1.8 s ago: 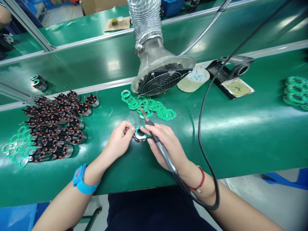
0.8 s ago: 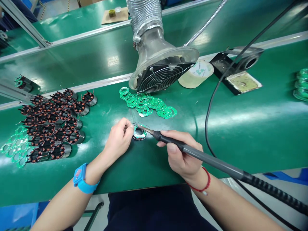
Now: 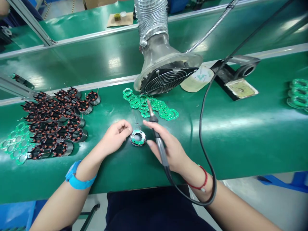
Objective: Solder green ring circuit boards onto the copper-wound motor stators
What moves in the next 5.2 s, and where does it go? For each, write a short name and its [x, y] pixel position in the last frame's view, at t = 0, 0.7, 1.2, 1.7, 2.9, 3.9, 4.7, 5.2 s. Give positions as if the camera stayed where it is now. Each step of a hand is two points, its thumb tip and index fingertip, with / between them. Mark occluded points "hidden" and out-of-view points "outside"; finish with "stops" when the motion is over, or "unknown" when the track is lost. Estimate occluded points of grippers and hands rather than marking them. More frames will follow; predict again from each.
soldering iron: [160, 144] [191, 160] [174, 148] [154, 144] [151, 139] [210, 111] [222, 104] [173, 113]
copper-wound stator with green board: [138, 138] [137, 139] [138, 138] [136, 137] [138, 130] [109, 97] [80, 77] [80, 77]
copper-wound motor stator: [93, 98] [93, 98] [93, 98] [93, 98] [93, 98] [93, 98] [92, 100] [125, 130]
left hand: [133, 129]/[131, 132] [132, 130]/[130, 132] [132, 131]/[130, 133] [134, 143]/[134, 128] [136, 144]/[135, 125] [118, 106]/[114, 93] [97, 102]/[92, 101] [115, 136]/[116, 120]
right hand: [150, 142]/[146, 124] [168, 153]/[156, 145] [158, 141]/[156, 126] [140, 142]/[136, 124] [139, 133]/[142, 122] [193, 105]/[192, 94] [208, 91]/[206, 81] [163, 115]/[169, 102]

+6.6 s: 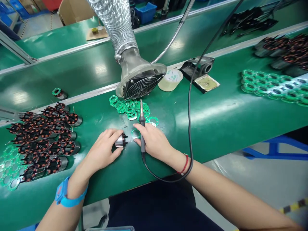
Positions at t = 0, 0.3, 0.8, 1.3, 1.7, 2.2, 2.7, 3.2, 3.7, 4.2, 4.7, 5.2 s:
soldering iron: [143, 135] [163, 145] [182, 148] [182, 147] [182, 147] [182, 153] [181, 153] [160, 142] [148, 141] [150, 138] [137, 134] [142, 141]
copper-wound motor stator: [120, 140] [125, 139] [128, 138] [128, 138] [128, 137] [129, 137] [129, 137] [129, 140] [131, 140] [133, 137] [126, 134] [128, 135]
green ring circuit board: [136, 133] [137, 130] [137, 130] [137, 130] [137, 130] [137, 130] [137, 130] [143, 134] [137, 140] [142, 135] [132, 131] [132, 133]
left hand: [120, 146]/[124, 133] [126, 146]/[127, 132] [130, 144]/[130, 131] [130, 143]/[130, 131] [130, 143]/[130, 130] [129, 143]/[131, 130] [129, 143]/[131, 130] [132, 146]/[127, 129] [133, 147]/[131, 135] [130, 146]/[127, 143] [128, 140]/[129, 129] [129, 140]/[129, 129]
right hand: [136, 138]/[134, 126] [151, 138]/[145, 127] [162, 144]/[160, 141] [161, 143]/[160, 139] [161, 143]/[160, 139] [161, 146]/[160, 142] [160, 145]/[159, 141] [146, 136]/[147, 125] [136, 142]/[135, 126] [139, 141]/[138, 126] [132, 135]/[126, 124] [133, 139]/[131, 126]

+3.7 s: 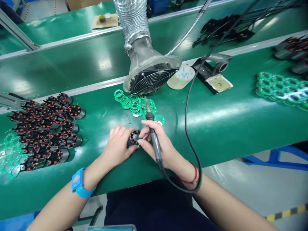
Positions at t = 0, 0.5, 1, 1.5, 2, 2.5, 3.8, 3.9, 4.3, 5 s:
soldering iron: [155, 139] [156, 136] [143, 132] [148, 139] [154, 134] [155, 137] [146, 147] [152, 148] [182, 146] [145, 142]
copper-wound motor stator: [134, 137] [136, 134] [130, 130] [132, 132] [137, 133] [136, 132] [133, 133] stops
green ring circuit board: [143, 138] [147, 133] [137, 128] [136, 130] [138, 131] [136, 130] [133, 131] stops
left hand: [136, 144]/[135, 132] [133, 143]/[131, 140] [132, 137]/[134, 125] [133, 137]/[134, 125] [138, 136]/[141, 125] [140, 134]/[140, 124] [127, 132]/[126, 134] [124, 133]/[125, 135] stops
right hand: [141, 139]/[142, 123] [143, 139]/[144, 123] [137, 132]/[131, 120] [138, 136]/[136, 123] [145, 134]/[146, 119] [145, 134]/[145, 122] [138, 139]/[129, 129] [142, 138]/[135, 125] [160, 141]/[150, 135] [138, 138]/[128, 126]

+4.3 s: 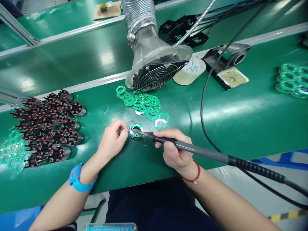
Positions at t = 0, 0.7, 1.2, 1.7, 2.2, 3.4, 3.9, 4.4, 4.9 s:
soldering iron: [190, 148] [148, 142] [155, 138] [143, 145] [179, 149] [146, 133] [138, 147] [160, 148] [181, 152]
copper-wound motor stator: [136, 132] [136, 132] [136, 129] [130, 133] [129, 133] [135, 129] [130, 133] [133, 131] [134, 130]
green ring circuit board: [137, 130] [136, 131] [136, 128] [130, 132] [129, 131] [135, 128] stops
right hand: [165, 142]/[154, 134] [140, 137]/[130, 125] [142, 133]/[139, 120] [136, 140]/[126, 130] [153, 140]/[147, 129] [133, 136]/[132, 120] [135, 141]/[122, 133] [144, 138]/[139, 127] [153, 143]/[147, 138]

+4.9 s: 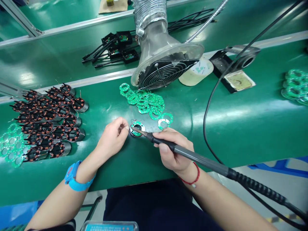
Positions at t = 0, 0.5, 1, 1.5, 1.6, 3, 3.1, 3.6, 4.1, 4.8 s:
soldering iron: [189, 153] [156, 134] [155, 135] [150, 134] [152, 133] [181, 129] [190, 133] [174, 129] [176, 148] [205, 149]
copper-wound motor stator: [137, 129] [137, 129] [137, 129] [135, 128] [137, 127] [106, 91] stops
copper-wound motor stator: [80, 105] [80, 105] [80, 105] [80, 105] [80, 105] [79, 106] [82, 109] [130, 127] [133, 135] [140, 135]
green ring circuit board: [137, 128] [137, 128] [138, 128] [138, 126] [140, 125] [105, 88] stops
green ring circuit board: [164, 124] [164, 124] [164, 124] [164, 124] [164, 124] hidden hidden [164, 123] [153, 135] [151, 125]
left hand: [127, 127]/[127, 131] [127, 128]/[127, 128] [140, 135]/[138, 120] [133, 136]/[133, 117] [133, 137]/[134, 121] [91, 107]/[77, 106] [94, 114]/[83, 112] [115, 141]/[117, 125] [132, 142]/[138, 128] [140, 141]/[143, 128]
right hand: [158, 142]/[153, 138] [143, 131]/[144, 114] [142, 130]/[143, 117] [137, 132]/[138, 118] [139, 131]/[140, 117] [168, 123]/[170, 109] [173, 120]/[175, 107] [167, 132]/[163, 119] [166, 139]/[161, 128] [181, 141]/[178, 138]

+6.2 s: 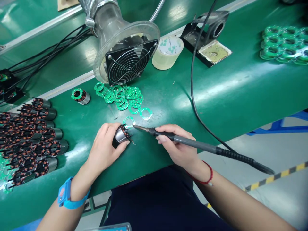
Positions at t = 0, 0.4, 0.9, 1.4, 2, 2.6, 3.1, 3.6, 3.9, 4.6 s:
soldering iron: [185, 141] [177, 147] [156, 137] [140, 135] [144, 136] [136, 132] [143, 137] [145, 136] [146, 137] [135, 134]
green ring circuit board: [129, 122] [129, 122] [133, 125] [128, 143] [133, 134] [126, 126] [128, 130] [123, 132] [124, 132] [124, 129]
left hand: [125, 139]/[123, 126] [126, 140]/[124, 127] [127, 144]/[121, 129] [126, 144]/[125, 129] [112, 142]/[119, 130] [119, 133]/[121, 123] [130, 136]/[129, 122] [123, 141]/[132, 129] [126, 137]/[130, 125] [113, 140]/[114, 137]
right hand: [159, 135]/[156, 132] [155, 138]/[151, 131] [141, 130]/[139, 119] [124, 136]/[123, 120] [129, 141]/[128, 122] [121, 132]/[118, 116] [134, 134]/[128, 120] [134, 133]/[129, 121] [133, 135]/[129, 123] [123, 136]/[119, 123]

